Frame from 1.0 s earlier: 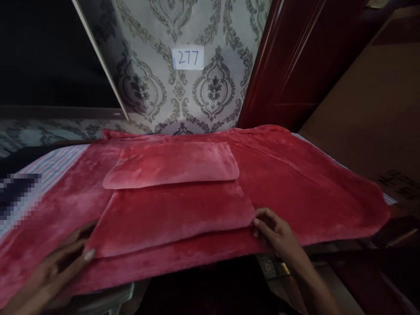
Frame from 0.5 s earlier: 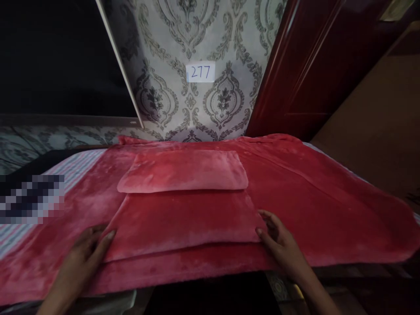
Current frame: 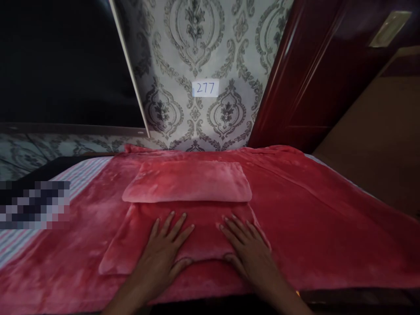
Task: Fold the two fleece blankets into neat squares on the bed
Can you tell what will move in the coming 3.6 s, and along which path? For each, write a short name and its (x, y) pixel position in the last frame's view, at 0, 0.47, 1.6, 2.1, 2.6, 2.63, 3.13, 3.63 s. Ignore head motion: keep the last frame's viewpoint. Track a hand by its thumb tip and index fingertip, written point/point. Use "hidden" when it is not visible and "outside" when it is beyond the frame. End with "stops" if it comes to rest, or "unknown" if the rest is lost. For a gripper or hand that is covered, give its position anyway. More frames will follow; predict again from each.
left hand: (190, 253)/(196, 224) (182, 254)/(189, 229) (177, 248)/(185, 230) (145, 175)/(145, 169) (128, 182)/(127, 165) (128, 182)/(127, 165) (122, 250)/(126, 225) (103, 251)/(110, 231)
right hand: (225, 250)/(218, 225) (269, 312)/(242, 270) unknown

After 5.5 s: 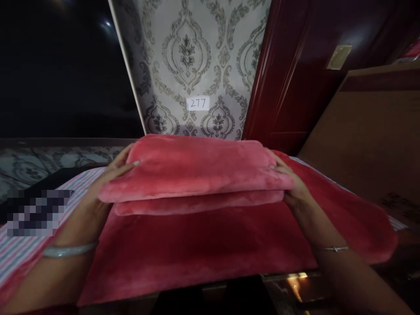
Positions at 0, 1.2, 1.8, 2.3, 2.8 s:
small folded pink-red fleece blanket: (197, 172) (202, 202) (197, 203) stops
left hand: (143, 162)/(138, 145) (141, 237)/(150, 224) (186, 222)/(189, 203) (186, 222)/(189, 203) unknown
right hand: (265, 168)/(260, 152) (265, 225)/(259, 212) (223, 209)/(221, 193) (220, 177)/(224, 170) (221, 179)/(223, 172)

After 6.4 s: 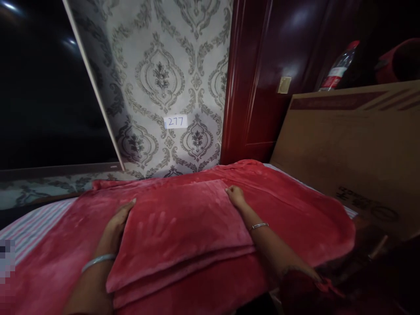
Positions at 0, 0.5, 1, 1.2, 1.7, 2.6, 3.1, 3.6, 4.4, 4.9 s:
small folded pink-red fleece blanket: (180, 229) (184, 226) (187, 228) (187, 228) (185, 230) (191, 227) (191, 227) (191, 227) (190, 228) (187, 216)
right hand: (226, 189)/(226, 193) (236, 206)/(241, 213) (252, 238)/(250, 234) (255, 231)/(256, 237) (260, 225)/(257, 226) (205, 192)/(207, 186) (206, 193)/(208, 187) (213, 222)/(210, 206) (247, 249)/(235, 226) (257, 208)/(248, 195)

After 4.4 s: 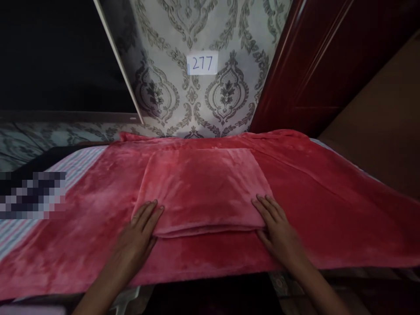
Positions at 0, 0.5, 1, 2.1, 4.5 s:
small folded pink-red fleece blanket: (203, 191) (201, 181) (195, 171) (203, 199) (196, 199)
left hand: (151, 229)/(162, 208) (108, 194)/(108, 172) (132, 117)/(131, 111) unknown
right hand: (261, 223)/(254, 200) (296, 190)/(288, 171) (259, 115)/(260, 115) (240, 155)/(239, 157) (248, 162)/(245, 162)

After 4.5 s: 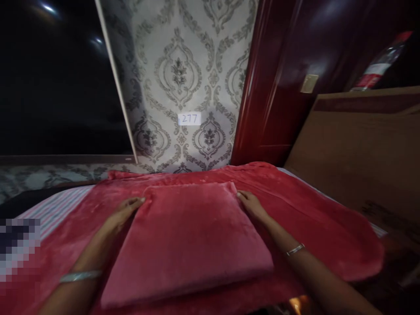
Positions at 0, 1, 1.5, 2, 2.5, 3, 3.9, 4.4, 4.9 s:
left hand: (149, 199)/(148, 202) (145, 214)/(143, 219) unknown
right hand: (235, 193)/(233, 194) (247, 207)/(244, 217) (255, 219)/(254, 228) (267, 238)/(266, 247) (245, 241)/(243, 214) (232, 248)/(234, 220) (209, 190)/(210, 181) (222, 189)/(224, 189) (229, 189)/(235, 186)

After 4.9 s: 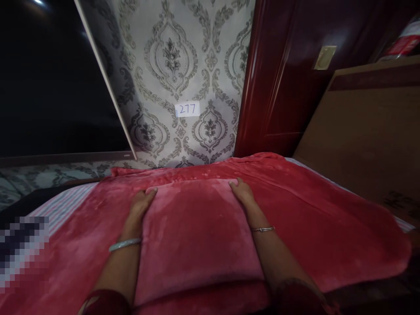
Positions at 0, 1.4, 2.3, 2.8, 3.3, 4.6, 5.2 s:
small folded pink-red fleece blanket: (196, 229) (196, 224) (199, 218) (195, 220) stops
right hand: (231, 182)/(237, 178) (234, 176)/(234, 177) (271, 248)/(261, 239) (215, 224)/(213, 198) (212, 232)/(210, 208) (185, 237)/(181, 212) (226, 186)/(222, 177)

